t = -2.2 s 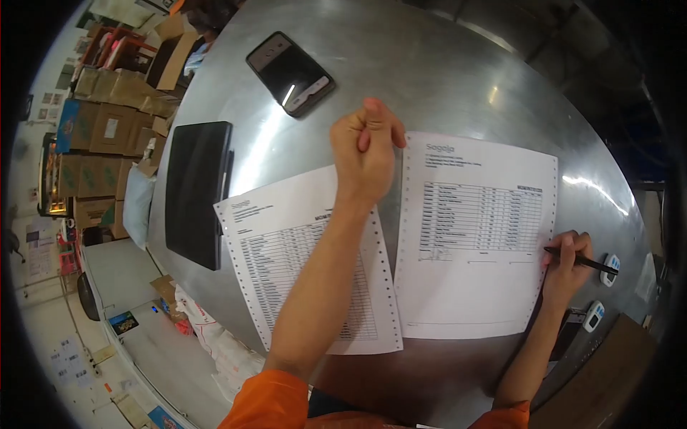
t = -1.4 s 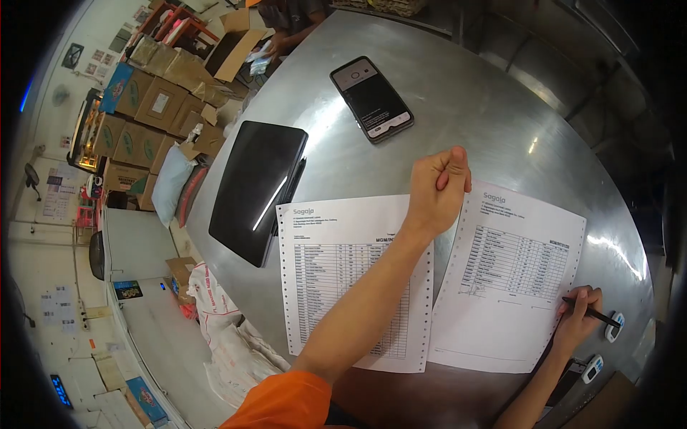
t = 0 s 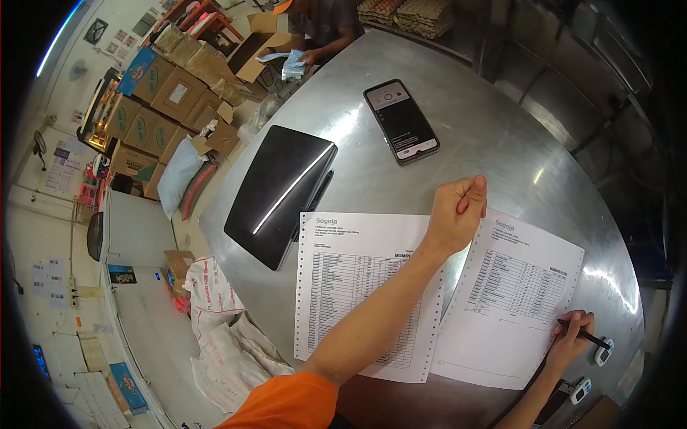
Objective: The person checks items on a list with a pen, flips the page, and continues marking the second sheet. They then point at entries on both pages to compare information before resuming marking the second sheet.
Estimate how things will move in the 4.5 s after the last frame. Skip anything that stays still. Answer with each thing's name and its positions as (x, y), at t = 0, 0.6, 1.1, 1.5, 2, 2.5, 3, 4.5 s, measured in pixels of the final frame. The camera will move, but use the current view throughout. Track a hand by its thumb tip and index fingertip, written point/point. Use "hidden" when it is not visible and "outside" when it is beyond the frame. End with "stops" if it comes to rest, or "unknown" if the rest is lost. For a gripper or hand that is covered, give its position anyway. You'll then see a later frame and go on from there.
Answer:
left hand: (484, 177)/(464, 213) (484, 176)/(468, 214) (478, 175)/(474, 213) (506, 211)/(490, 213) (506, 226)/(510, 213) (508, 227)/(510, 213) (507, 227)/(510, 213) (505, 221)/(508, 212)
right hand: (579, 311)/(574, 326) (579, 312)/(574, 326) (584, 312)/(577, 324) (572, 308)/(577, 311) (558, 314)/(564, 322) (556, 311)/(561, 321) (555, 311)/(561, 320) (588, 302)/(592, 304)

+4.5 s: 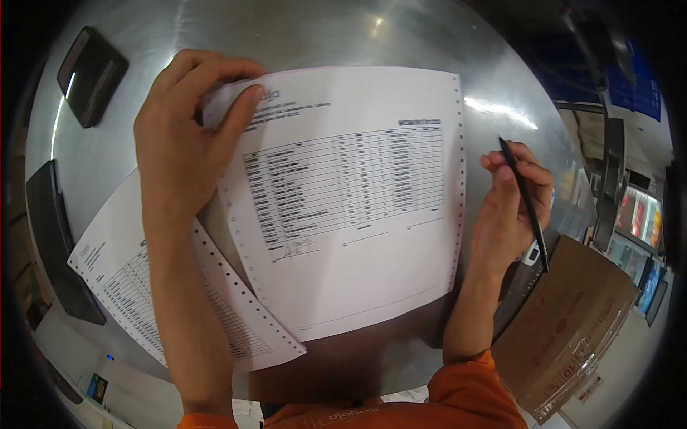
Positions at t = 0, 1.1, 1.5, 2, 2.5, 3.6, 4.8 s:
left hand: (251, 90)/(251, 72) (254, 91)/(255, 71) (253, 85)/(256, 68) (212, 69)/(216, 59) (197, 62)/(204, 50) (227, 90)/(232, 62) (245, 88)/(238, 75)
right hand: (507, 164)/(517, 165) (503, 157)/(505, 172) stops

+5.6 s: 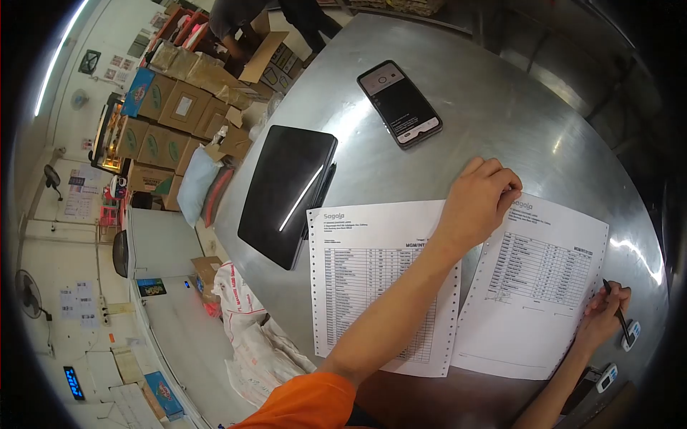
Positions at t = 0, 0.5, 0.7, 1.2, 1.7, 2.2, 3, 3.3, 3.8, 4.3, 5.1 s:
black pen: (618, 311) (619, 311) (619, 311) (617, 308) (616, 308) (615, 307) (615, 305) (615, 305) (615, 307) (602, 316) (614, 317)
right hand: (617, 287)/(612, 296) (616, 289)/(612, 295) (617, 288)/(612, 296) (614, 283)/(611, 297) (615, 284)/(612, 295) (615, 285)/(612, 294) (615, 282)/(611, 293) (615, 282)/(611, 293) (614, 283)/(611, 293) (588, 291)/(591, 300) (608, 293)/(608, 305)

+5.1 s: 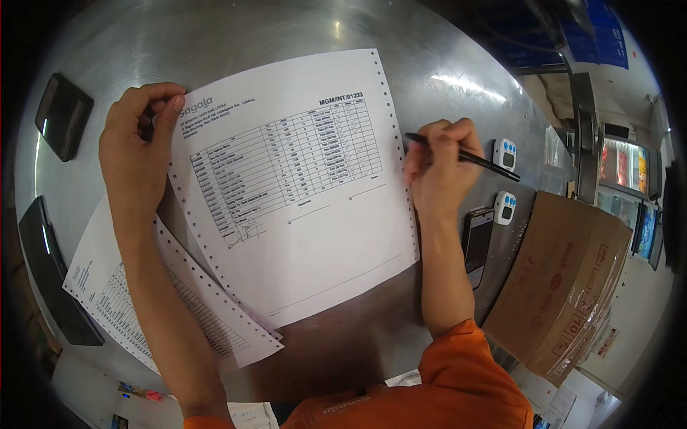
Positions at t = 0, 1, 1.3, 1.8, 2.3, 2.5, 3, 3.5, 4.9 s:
left hand: (182, 101)/(177, 93) (174, 103)/(171, 95) (173, 106)/(169, 100) (165, 104)/(165, 98) (172, 103)/(170, 98) (168, 104)/(170, 95) (161, 112)/(167, 98) (161, 105)/(166, 90) (52, 150)/(56, 129)
right hand: (428, 130)/(438, 146) (432, 126)/(440, 143) (441, 125)/(447, 144) (427, 124)/(438, 143) (433, 121)/(439, 139) (432, 123)/(439, 139) (432, 123)/(440, 141) (431, 125)/(439, 142) (273, 390)/(258, 377)

